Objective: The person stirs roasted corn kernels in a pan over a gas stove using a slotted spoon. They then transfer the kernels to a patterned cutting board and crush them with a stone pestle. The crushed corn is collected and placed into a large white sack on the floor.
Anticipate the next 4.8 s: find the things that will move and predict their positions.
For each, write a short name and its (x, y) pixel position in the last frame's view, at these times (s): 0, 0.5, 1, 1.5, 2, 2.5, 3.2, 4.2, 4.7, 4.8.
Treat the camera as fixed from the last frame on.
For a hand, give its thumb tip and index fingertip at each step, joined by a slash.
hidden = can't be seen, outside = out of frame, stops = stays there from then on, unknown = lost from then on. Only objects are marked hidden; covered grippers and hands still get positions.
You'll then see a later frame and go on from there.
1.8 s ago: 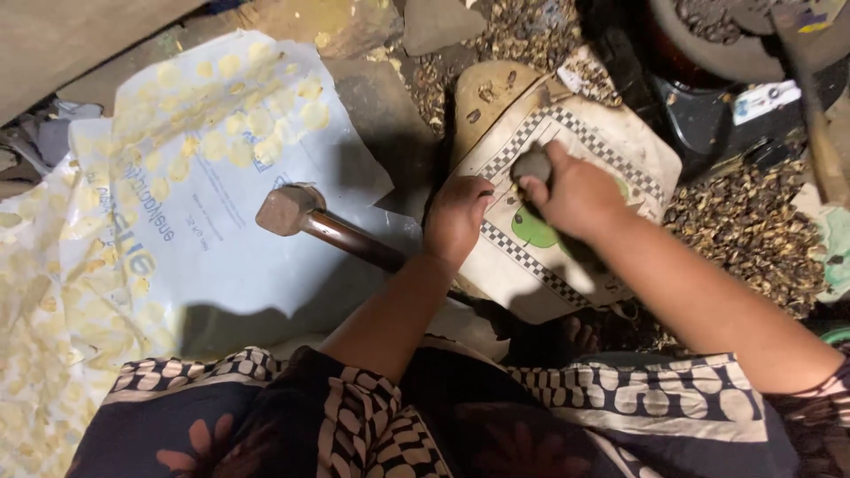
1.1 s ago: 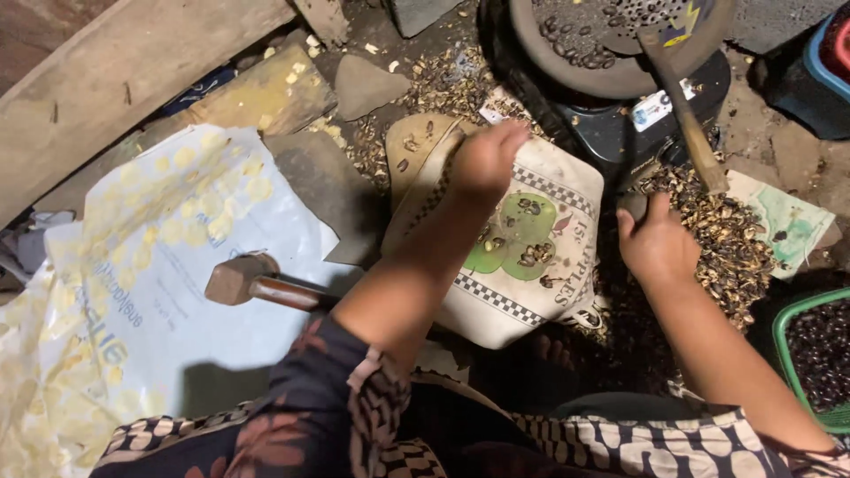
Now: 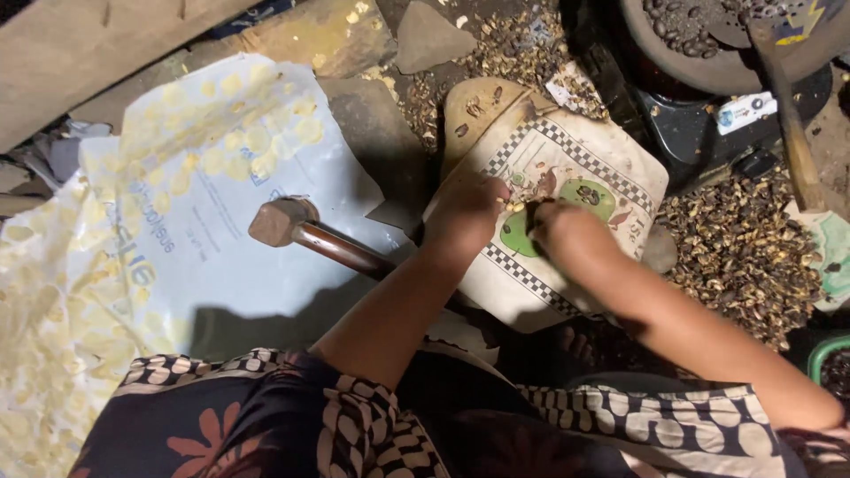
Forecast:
metal hammer with brown handle: (308, 234) (308, 234) (308, 234) (308, 234) (308, 234) (348, 212) (329, 145) (298, 150) (295, 169) (297, 169)
handful of peeled yellow kernels: (513, 206) (487, 200) (468, 216) (489, 208) (103, 212) hidden hidden hidden hidden hidden
left hand: (497, 202)/(501, 201) (486, 179)/(493, 189) (477, 194)/(487, 203) (496, 185)/(499, 195) (82, 167)/(119, 156) (299, 189)/(292, 184) (283, 188)/(275, 177) (280, 194)/(252, 167) (238, 236)/(238, 228) (232, 235)/(231, 226)
right hand: (534, 242)/(540, 235) (519, 223)/(522, 206) (513, 226)/(513, 218) (604, 175)/(597, 168) (338, 253)/(338, 234) (332, 234)/(364, 230) (299, 157)/(335, 147) (278, 165)/(303, 165) (273, 193)/(309, 179) (279, 189)/(311, 176)

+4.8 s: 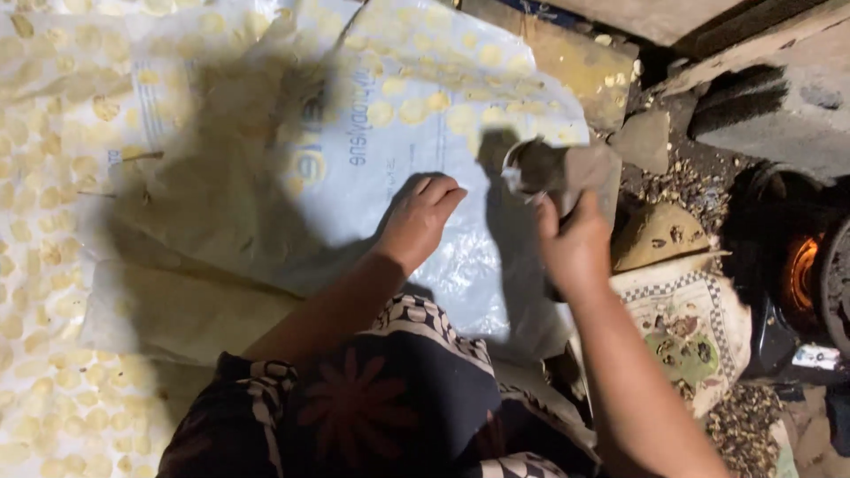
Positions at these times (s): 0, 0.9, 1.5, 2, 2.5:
metal hammer with brown handle: (564, 197) (546, 172) (512, 159) (496, 164) (582, 205)
pale blue printed plastic sheet: (412, 173) (413, 169) (415, 170) (412, 161) (427, 193)
left hand: (454, 203)/(462, 196) (458, 188)/(457, 177) (405, 186)/(407, 156) (412, 190)/(403, 153) (448, 230)/(432, 177)
right hand: (541, 201)/(568, 210) (520, 181)/(538, 193) (490, 173)/(523, 169) (473, 185)/(503, 177) (563, 210)/(588, 215)

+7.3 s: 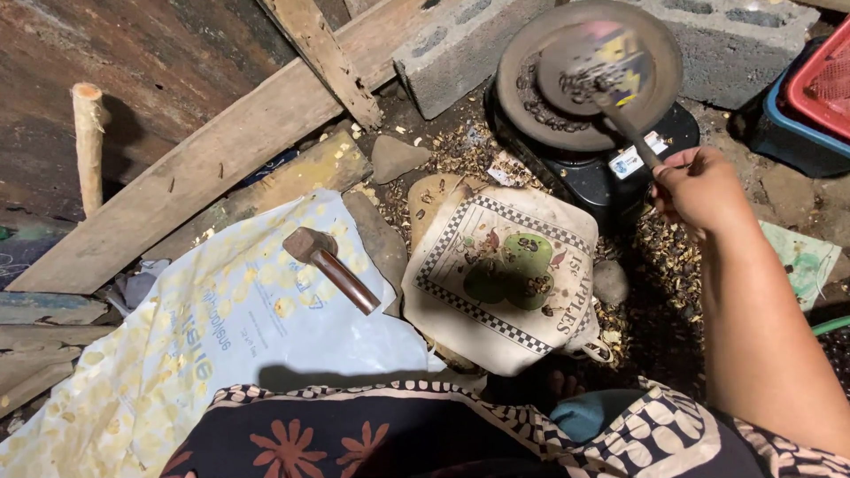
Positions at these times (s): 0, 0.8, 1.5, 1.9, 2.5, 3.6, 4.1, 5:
round grey stone: (610, 281) (610, 281) (610, 281) (610, 281) (610, 281) (606, 284) (615, 262) (511, 258)
slotted spoon with wooden handle: (624, 126) (640, 117) (591, 136) (674, 78) (624, 95) (624, 138) stops
handful of roasted kernels: (584, 84) (594, 88) (535, 100) (479, 238) (471, 257) hidden (505, 269) (484, 267)
right hand: (656, 170)/(659, 175) (675, 164)/(692, 163) (667, 206)/(681, 189) (707, 143)/(724, 131) (650, 168)/(663, 149) (603, 307)/(595, 270) (623, 239)/(620, 239) (509, 270)/(523, 250)

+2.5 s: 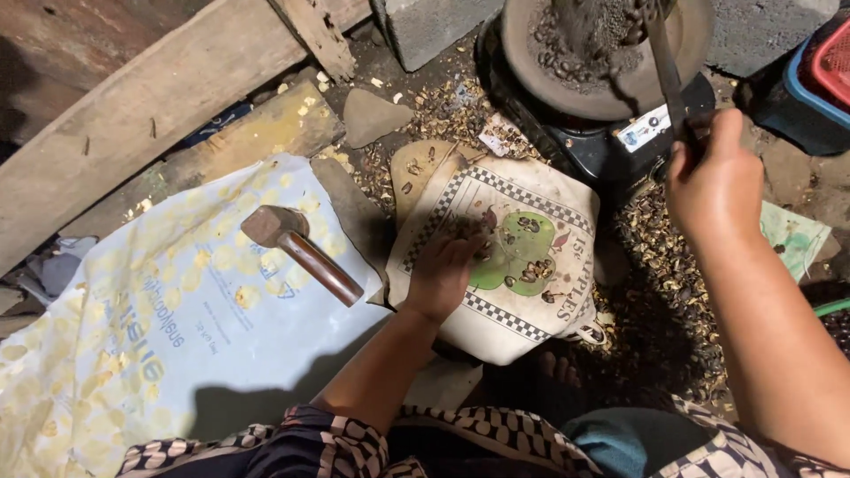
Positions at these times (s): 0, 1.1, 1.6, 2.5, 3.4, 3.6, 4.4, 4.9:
round grey stone: (611, 263) (607, 267) (623, 246) (513, 243) (492, 233) (485, 250) (472, 244) (464, 230)
slotted spoon with wooden handle: (661, 53) (643, 106) stops
handful of roasted kernels: (467, 242) hidden (503, 253) (478, 250) (454, 248) (452, 247) (444, 244) (438, 242)
left hand: (466, 257)/(483, 238) (471, 256)/(467, 243) (502, 257)/(494, 251) (477, 256)/(474, 248) (456, 254)/(453, 242) (472, 253)/(466, 242) (460, 252)/(453, 242) (441, 256)/(440, 239)
right hand: (682, 145)/(701, 124) (601, 290)/(594, 252) (635, 223)/(628, 221) (510, 257)/(524, 233) (492, 252)/(501, 223) (489, 268)/(492, 233) (480, 261)/(479, 225) (463, 245)/(471, 216)

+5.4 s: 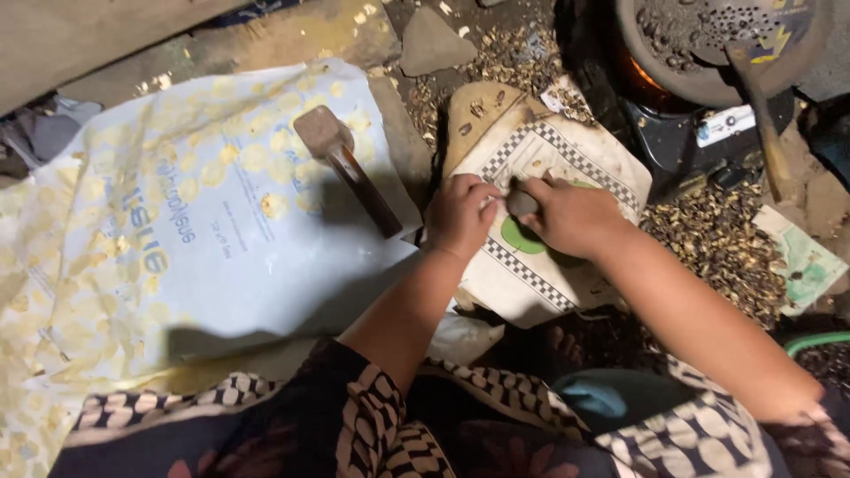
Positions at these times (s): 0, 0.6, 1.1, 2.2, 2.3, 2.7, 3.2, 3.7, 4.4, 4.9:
round grey stone: (522, 202) (523, 193) (495, 193) (507, 181) (499, 189) (484, 194) (491, 187) (591, 193) (590, 210) (589, 222)
handful of roasted kernels: (478, 190) (476, 195) hidden (467, 188) (468, 188) (491, 196) (522, 206) (553, 216) stops
left hand: (498, 206)/(497, 195) (483, 204)/(484, 191) (473, 210)/(476, 190) (473, 197)/(476, 184) (476, 196)/(476, 185) (464, 208)/(466, 194) (471, 206)/(474, 199) (542, 193)/(556, 179) (632, 42)/(635, 11) (490, 191)/(496, 191)
right hand: (530, 224)/(531, 189) (523, 209)/(532, 180) (496, 210)/(500, 176) (499, 203)/(508, 175) (498, 208)/(509, 181) (485, 212)/(489, 180) (493, 207)/(504, 181) (586, 206)/(606, 185) (580, 227)/(585, 187) (546, 237)/(552, 238)

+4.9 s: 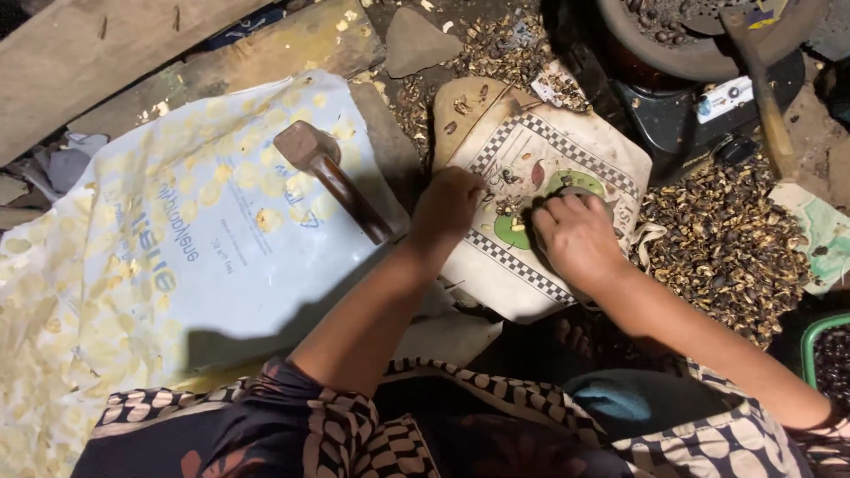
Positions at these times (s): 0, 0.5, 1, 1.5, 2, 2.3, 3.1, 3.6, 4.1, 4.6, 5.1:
metal hammer with brown handle: (327, 173) (327, 173) (327, 173) (327, 173) (327, 173) (327, 173) (327, 173) (305, 194) (172, 108) (227, 194) (174, 171)
pale blue printed plastic sheet: (236, 228) (236, 228) (236, 228) (236, 228) (236, 228) (236, 228) (236, 228) (231, 252) (227, 248) (227, 248) (225, 260)
handful of roasted kernels: (511, 212) (499, 204) (487, 197) (477, 190) (451, 211) (460, 196) hidden hidden hidden hidden hidden
left hand: (479, 188)/(487, 187) (512, 216)/(511, 211) (463, 184)/(463, 192) (465, 187)/(468, 199) (470, 192)/(467, 193) (466, 179)/(480, 176) (188, 221)/(200, 219) (214, 238)/(211, 229) (214, 221)/(212, 222) (204, 249)/(192, 240) (225, 227)/(211, 225)
right hand: (539, 230)/(546, 231) (520, 247)/(521, 233) (492, 225)/(490, 212) (480, 235)/(477, 225) (476, 196)/(481, 187) (505, 190)/(499, 180) (324, 200)/(349, 171) (290, 209)/(314, 186) (168, 119)/(172, 112) (228, 213)/(247, 192) (168, 192)/(189, 182)

